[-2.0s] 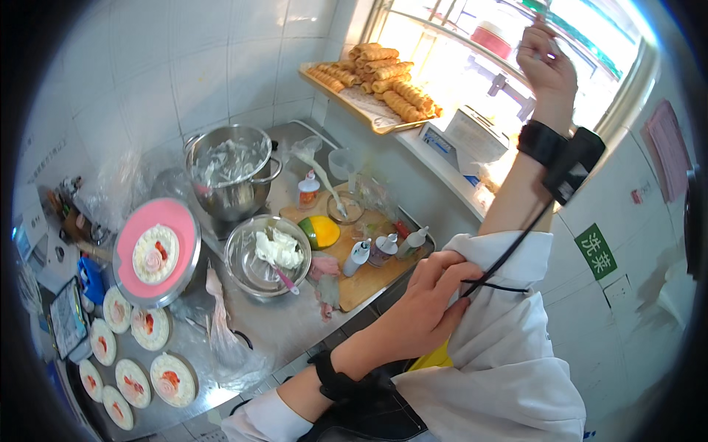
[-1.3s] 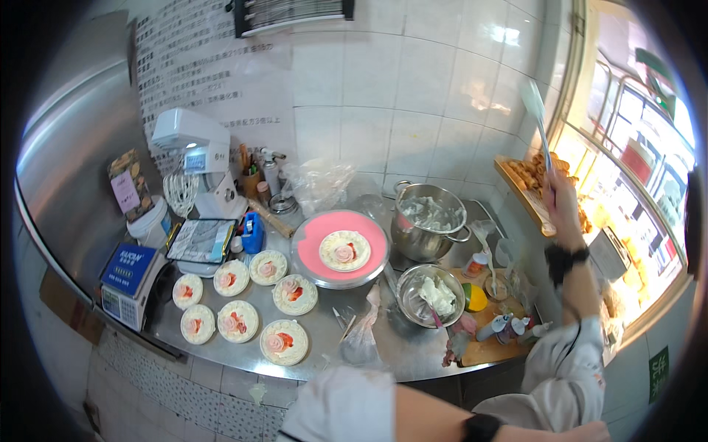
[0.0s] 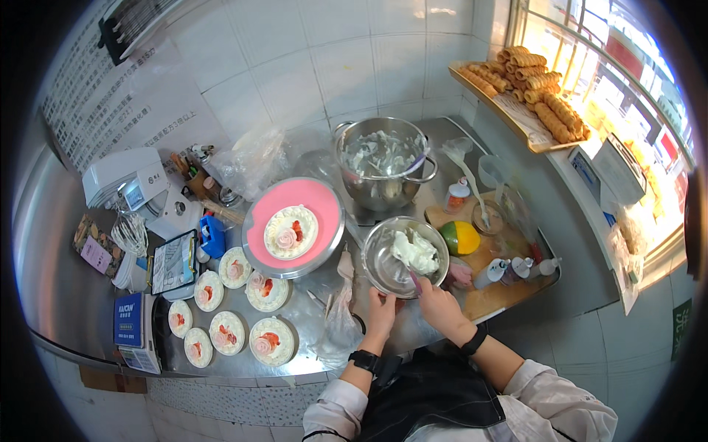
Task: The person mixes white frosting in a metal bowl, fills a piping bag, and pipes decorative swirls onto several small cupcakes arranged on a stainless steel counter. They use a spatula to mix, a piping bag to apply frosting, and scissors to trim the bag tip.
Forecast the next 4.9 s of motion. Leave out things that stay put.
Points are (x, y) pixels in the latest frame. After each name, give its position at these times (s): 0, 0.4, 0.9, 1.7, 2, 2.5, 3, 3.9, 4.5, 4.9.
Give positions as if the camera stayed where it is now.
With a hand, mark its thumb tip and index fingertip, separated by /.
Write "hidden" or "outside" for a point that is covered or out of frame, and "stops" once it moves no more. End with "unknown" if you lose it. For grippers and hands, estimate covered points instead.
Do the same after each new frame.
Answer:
small steel bowl of frosting: (405, 257) (394, 287) (398, 293) (407, 287) stops
pink-handled spatula: (414, 276) (420, 272) (428, 304) (433, 307) (428, 309) (443, 311) stops
blue food coloring bottle: (490, 273) (490, 273) (490, 273) (490, 273) (490, 273) (490, 273) (489, 285) (443, 311) (442, 286) (438, 282)
left hand: (391, 290)/(387, 291) (380, 324)/(375, 323) (376, 329)/(373, 324) (385, 322)/(383, 318) (384, 320)/(381, 318) (372, 324)/(370, 319) (396, 344)/(392, 330) (416, 327)/(410, 327) (369, 334)/(369, 346) (365, 369)/(366, 382)
right hand: (417, 300)/(425, 286) (443, 294)/(435, 276) (452, 315)/(444, 299) (458, 323)/(449, 312) (449, 320)/(444, 312) (479, 304)/(502, 281) (476, 293)/(488, 276) (463, 316)/(452, 297) (461, 290)/(450, 278) (452, 282)/(441, 276)

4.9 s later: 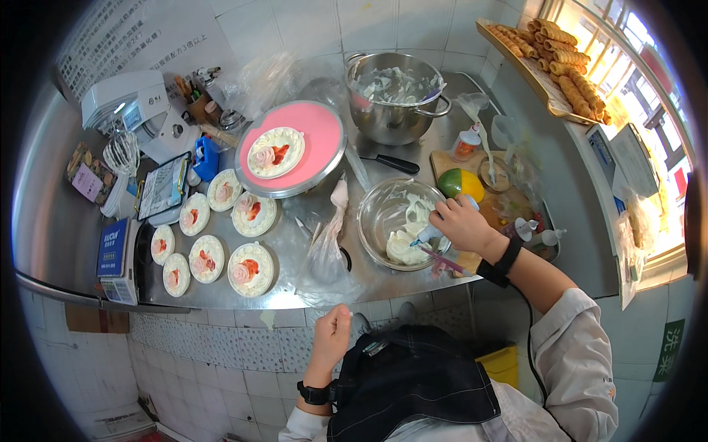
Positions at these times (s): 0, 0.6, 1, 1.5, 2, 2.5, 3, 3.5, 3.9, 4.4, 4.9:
blue food coloring bottle: (436, 228) (436, 228) (435, 228) (446, 223) (460, 287) (495, 271) (489, 214) (489, 222) stops
purple food coloring bottle: (519, 231) (519, 231) (519, 231) (519, 231) (519, 231) (519, 231) (519, 231) (519, 231) (521, 230) (516, 253) (445, 237)
left hand: (346, 308)/(344, 325) (342, 309)/(343, 327) (342, 309)/(343, 326) (344, 300)/(348, 316) (409, 289)/(406, 298) (453, 277)/(443, 279) (393, 287)/(386, 297) (367, 296)/(364, 302) (354, 304)/(352, 309) (339, 321)/(343, 333) (349, 322)/(353, 334)
right hand: (451, 230)/(439, 220) (449, 226)/(439, 219) (448, 226)/(440, 220) (456, 235)/(451, 216) (456, 299)/(453, 269) (479, 282)/(484, 258) (469, 227)/(491, 213) (490, 244)/(497, 234) (512, 227)/(529, 223) (503, 260)/(517, 243) (457, 243)/(452, 229)

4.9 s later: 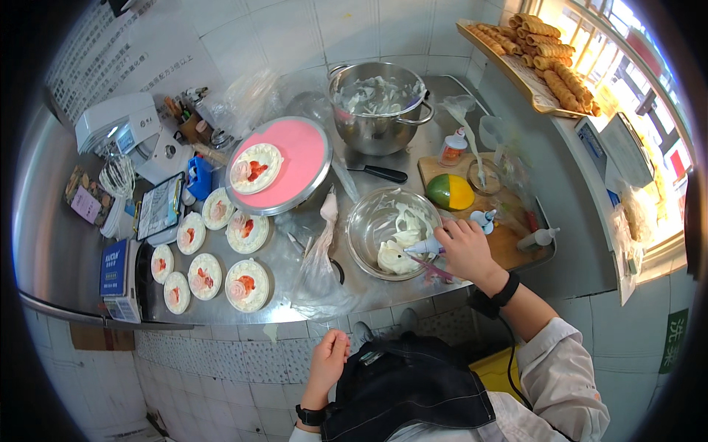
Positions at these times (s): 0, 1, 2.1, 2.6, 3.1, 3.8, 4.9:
pink-handled spatula: (429, 266) (429, 266) (429, 266) (418, 272) (421, 270) (424, 270) (417, 251)
purple food coloring bottle: (430, 246) (421, 249) (504, 231) stops
left hand: (343, 333)/(348, 344) (338, 332)/(344, 343) (354, 259)/(346, 251) (360, 275)/(356, 270) (367, 280)/(364, 276) (362, 279)/(358, 273) (362, 276)/(358, 272)
right hand: (447, 249)/(442, 236) (440, 243)/(436, 236) (493, 235)/(509, 224) (434, 279)/(435, 270) (421, 292)/(419, 279) (423, 282)/(424, 277) (425, 278)/(425, 269)

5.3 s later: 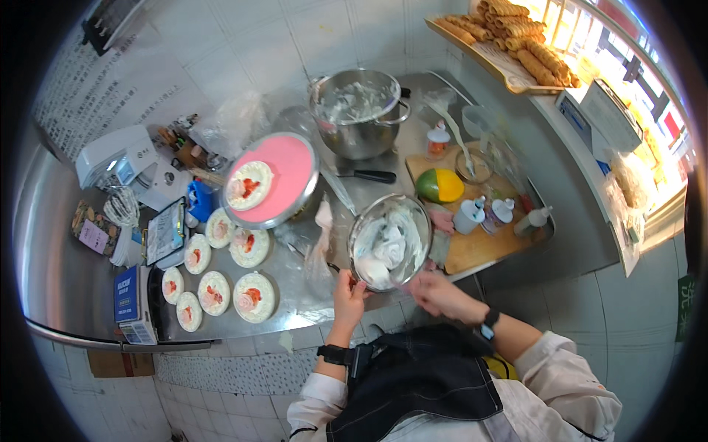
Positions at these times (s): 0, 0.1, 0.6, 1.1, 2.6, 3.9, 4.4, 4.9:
pink-handled spatula: (397, 282) (420, 241) (414, 243) (421, 261) (417, 252) (421, 272) (405, 278) (398, 274)

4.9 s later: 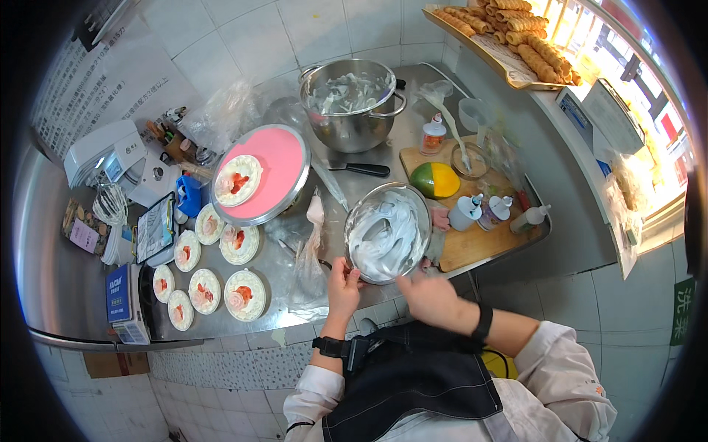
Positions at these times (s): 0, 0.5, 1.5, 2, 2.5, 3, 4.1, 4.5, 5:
pink-handled spatula: (392, 271) (406, 287) (405, 254) (414, 266) (417, 237) (414, 256) (400, 280) stops
right hand: (414, 281)/(410, 274) (425, 298)/(422, 297) (418, 274)/(416, 264) (427, 280)/(423, 271) (424, 274)/(423, 263) (430, 276)/(430, 268) (437, 267)/(431, 254) (417, 294)/(412, 293) (415, 301)/(410, 293)

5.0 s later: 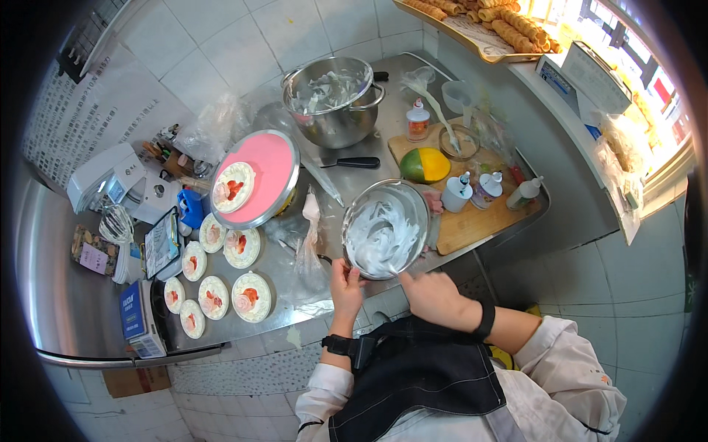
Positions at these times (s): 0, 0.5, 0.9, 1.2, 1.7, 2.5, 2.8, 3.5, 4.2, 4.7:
pink-handled spatula: (394, 270) (410, 257) (422, 253) (443, 255) (452, 253) (395, 221) (406, 211) (416, 241) (424, 236) (428, 245)
right hand: (415, 287)/(410, 280) (434, 273)/(423, 263) (449, 272)/(440, 260) (477, 274)/(466, 263) (474, 263)/(475, 262) (408, 223)/(407, 221) (421, 224)/(419, 221) (440, 246)/(434, 242) (449, 230)/(444, 226) (460, 247)/(453, 244)

